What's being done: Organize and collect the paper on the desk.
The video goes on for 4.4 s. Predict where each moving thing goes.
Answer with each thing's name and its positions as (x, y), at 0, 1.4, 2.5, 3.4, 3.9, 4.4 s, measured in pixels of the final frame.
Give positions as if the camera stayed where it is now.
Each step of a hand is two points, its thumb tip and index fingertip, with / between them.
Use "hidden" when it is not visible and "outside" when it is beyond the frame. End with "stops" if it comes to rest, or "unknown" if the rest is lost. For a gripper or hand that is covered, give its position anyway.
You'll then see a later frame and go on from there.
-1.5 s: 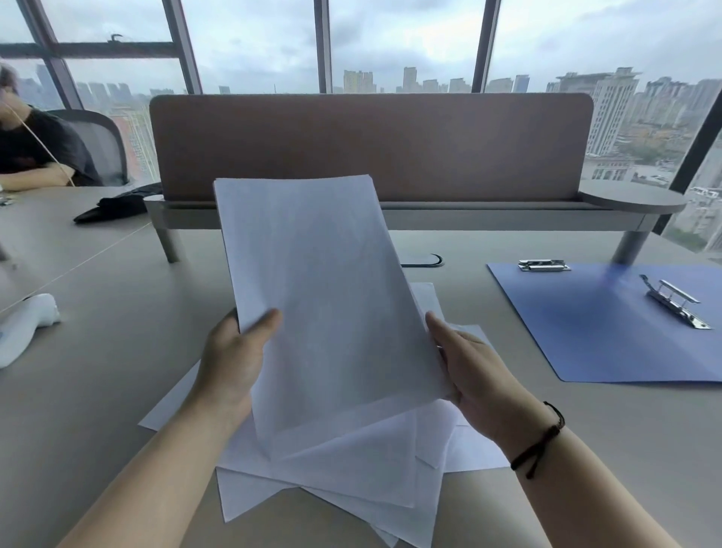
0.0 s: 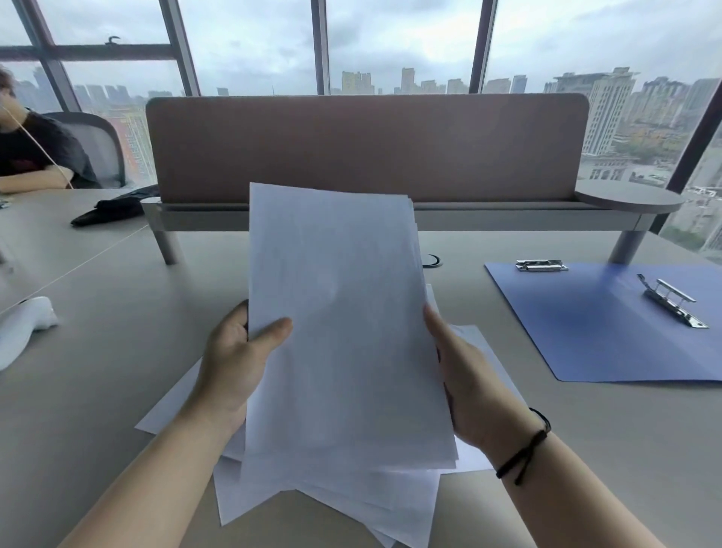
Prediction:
stack of white paper: (342, 328) (253, 281) (282, 281) (315, 307) (317, 307) (324, 310)
white paper sheet: (380, 300) (380, 300) (380, 300) (380, 300) (367, 370) (391, 356)
left hand: (292, 321)/(291, 298) (256, 321)/(252, 323) (273, 319)/(273, 322) (268, 315)/(253, 283) (289, 328)/(279, 327) (287, 326)/(287, 319)
right hand: (415, 312)/(390, 329) (392, 382)/(439, 332) (418, 333)/(426, 340) (439, 321)/(425, 319) (437, 327)/(442, 333) (461, 347)/(464, 365)

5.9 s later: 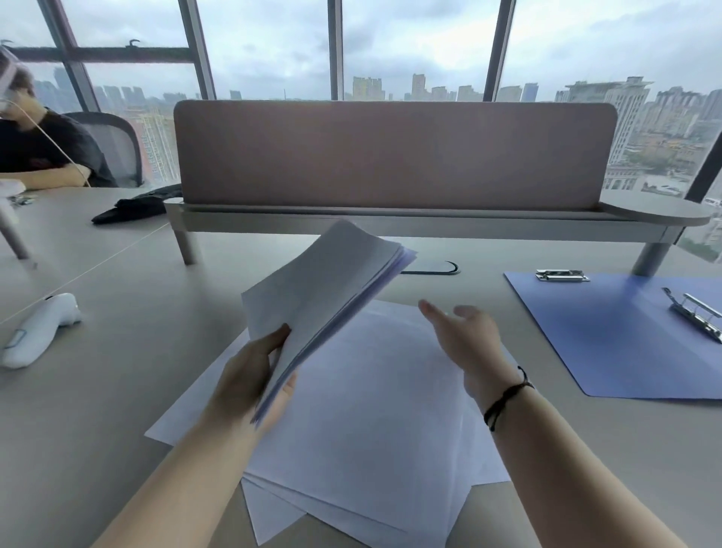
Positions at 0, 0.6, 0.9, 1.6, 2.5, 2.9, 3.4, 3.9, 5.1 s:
stack of white paper: (316, 299) (327, 309) (328, 304) (346, 325) (317, 300) (312, 296) (371, 343) (373, 337) (392, 283)
white paper sheet: (355, 412) (369, 415) (435, 314) (425, 304) hidden hidden hidden hidden hidden
white paper sheet: (406, 528) (406, 528) (406, 528) (406, 528) (374, 434) (380, 403) (459, 422) (439, 481) hidden
left hand: (292, 328)/(291, 332) (281, 317)/(285, 307) (269, 308)/(279, 304) (298, 318)/(291, 302) (288, 328)/(301, 338) (281, 316)/(294, 315) (321, 327)/(323, 313) (322, 325)/(312, 298) (335, 334)/(341, 310)
right hand: (419, 299)/(434, 313) (432, 369)/(414, 366) (449, 350)/(453, 340) (447, 322)/(413, 317) (446, 334)/(452, 336) (429, 381)/(412, 373) (444, 360)/(425, 355) (424, 363)/(413, 357) (444, 318)/(439, 305)

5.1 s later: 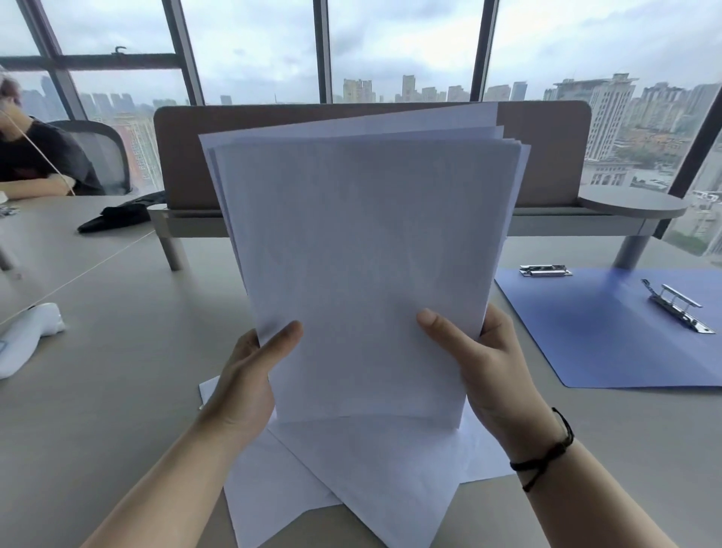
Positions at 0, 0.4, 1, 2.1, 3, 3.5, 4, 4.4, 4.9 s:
stack of white paper: (367, 282) (366, 281) (368, 284) (271, 271) (308, 288) (313, 291) (325, 293) (341, 303) (347, 309)
white paper sheet: (384, 458) (384, 458) (384, 458) (362, 411) (382, 428) (375, 393) (381, 397) hidden hidden
left hand: (309, 334)/(319, 310) (304, 322)/(312, 310) (277, 301)/(306, 301) (261, 316)/(253, 329) (279, 320)/(283, 309) (276, 318)/(280, 311) (281, 317)/(288, 304) (296, 321)/(297, 307) (286, 321)/(291, 298)
right hand: (418, 315)/(413, 302) (437, 299)/(424, 278) (434, 310)/(414, 317) (393, 394)/(443, 347) (413, 407)/(455, 382) (438, 333)/(422, 329) (419, 334)/(400, 307) (417, 333)/(397, 322) (419, 333)/(402, 309)

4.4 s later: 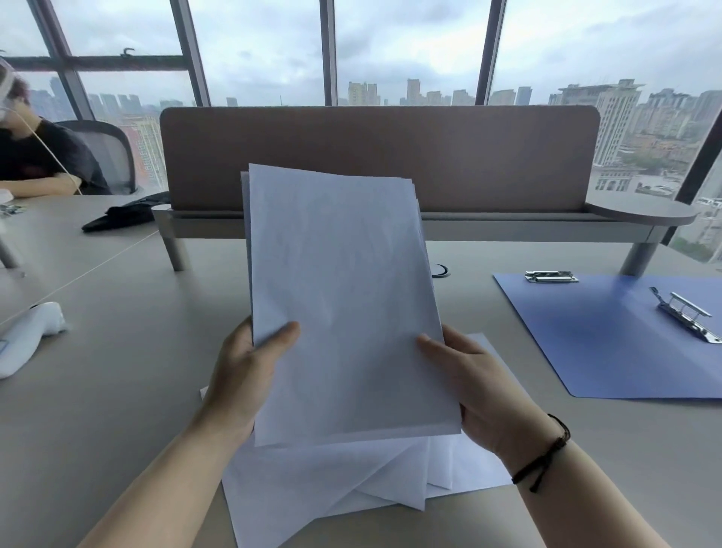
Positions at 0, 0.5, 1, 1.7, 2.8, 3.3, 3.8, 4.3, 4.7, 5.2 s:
stack of white paper: (344, 307) (351, 314) (287, 300) (317, 309) (328, 291) (350, 281) (357, 287) (362, 288) (284, 296) (318, 310)
white paper sheet: (299, 475) (299, 475) (338, 408) (339, 421) (435, 308) hidden hidden hidden hidden hidden
white paper sheet: (400, 478) (400, 478) (400, 478) (400, 478) (400, 478) (400, 478) (400, 478) (400, 478) (400, 478) (375, 424)
left hand: (299, 325)/(300, 310) (289, 324)/(294, 302) (274, 340)/(272, 337) (278, 332)/(296, 327) (273, 310)/(268, 282) (289, 310)/(290, 287) (301, 324)/(309, 309) (322, 333)/(326, 322) (281, 331)/(285, 339) (283, 324)/(286, 325)
right hand: (421, 339)/(401, 328) (423, 339)/(406, 315) (438, 321)/(443, 323) (438, 367)/(429, 375) (437, 338)/(414, 312) (429, 321)/(419, 310) (434, 323)/(423, 318) (431, 309)/(412, 327) (491, 305)/(464, 327) (421, 378)/(407, 370)

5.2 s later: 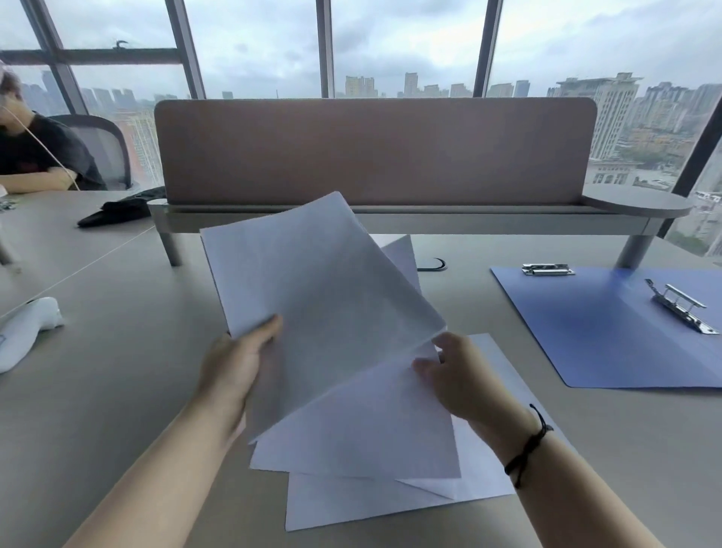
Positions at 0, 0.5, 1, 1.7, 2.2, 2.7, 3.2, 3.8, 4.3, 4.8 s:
stack of white paper: (316, 303) (352, 325) (355, 327) (276, 288) (294, 285) (326, 313) (343, 310) (324, 316) (331, 313) (364, 346)
white paper sheet: (438, 487) (438, 487) (438, 487) (362, 400) (363, 404) (385, 424) hidden hidden hidden hidden
white paper sheet: (395, 492) (395, 492) (395, 492) (395, 492) (395, 492) (395, 492) (395, 492) (395, 492) (439, 447) hidden
left hand: (281, 317)/(284, 318) (295, 314)/(301, 308) (297, 314)/(290, 280) (269, 323)/(274, 317) (270, 317)/(276, 319) (279, 315)/(288, 310) (286, 316)/(297, 311) (270, 312)/(260, 289) (277, 314)/(280, 302) (300, 329)/(301, 317)
right hand: (419, 369)/(404, 362) (430, 334)/(406, 320) (422, 342)/(402, 333) (384, 394)/(419, 345) (375, 371)/(424, 341) (446, 364)/(427, 362) (440, 374)/(402, 337) (405, 391)/(420, 343) (416, 392)/(439, 369) (449, 345)/(432, 338)

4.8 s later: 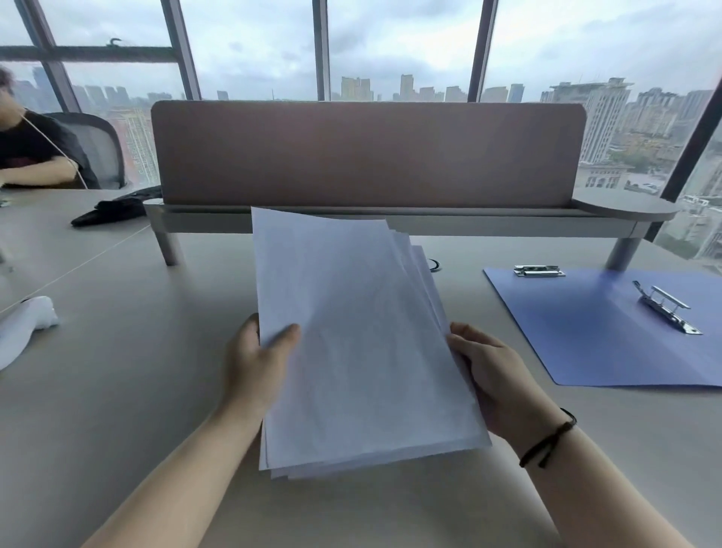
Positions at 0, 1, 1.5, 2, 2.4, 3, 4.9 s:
stack of white paper: (359, 345) (392, 314) (404, 329) (420, 358) (425, 364) (419, 358) (594, 313)
left hand: (296, 328)/(297, 317) (325, 311)/(320, 290) (330, 321)/(348, 316) (326, 204)/(345, 122) (316, 201)/(327, 157) (319, 221)/(346, 173) unknown
right hand: (442, 343)/(425, 337) (472, 307)/(453, 295) (475, 316)/(460, 300) (545, 237)/(519, 153) (568, 206)/(568, 172) (533, 226)/(501, 203) (641, 352)/(623, 358)

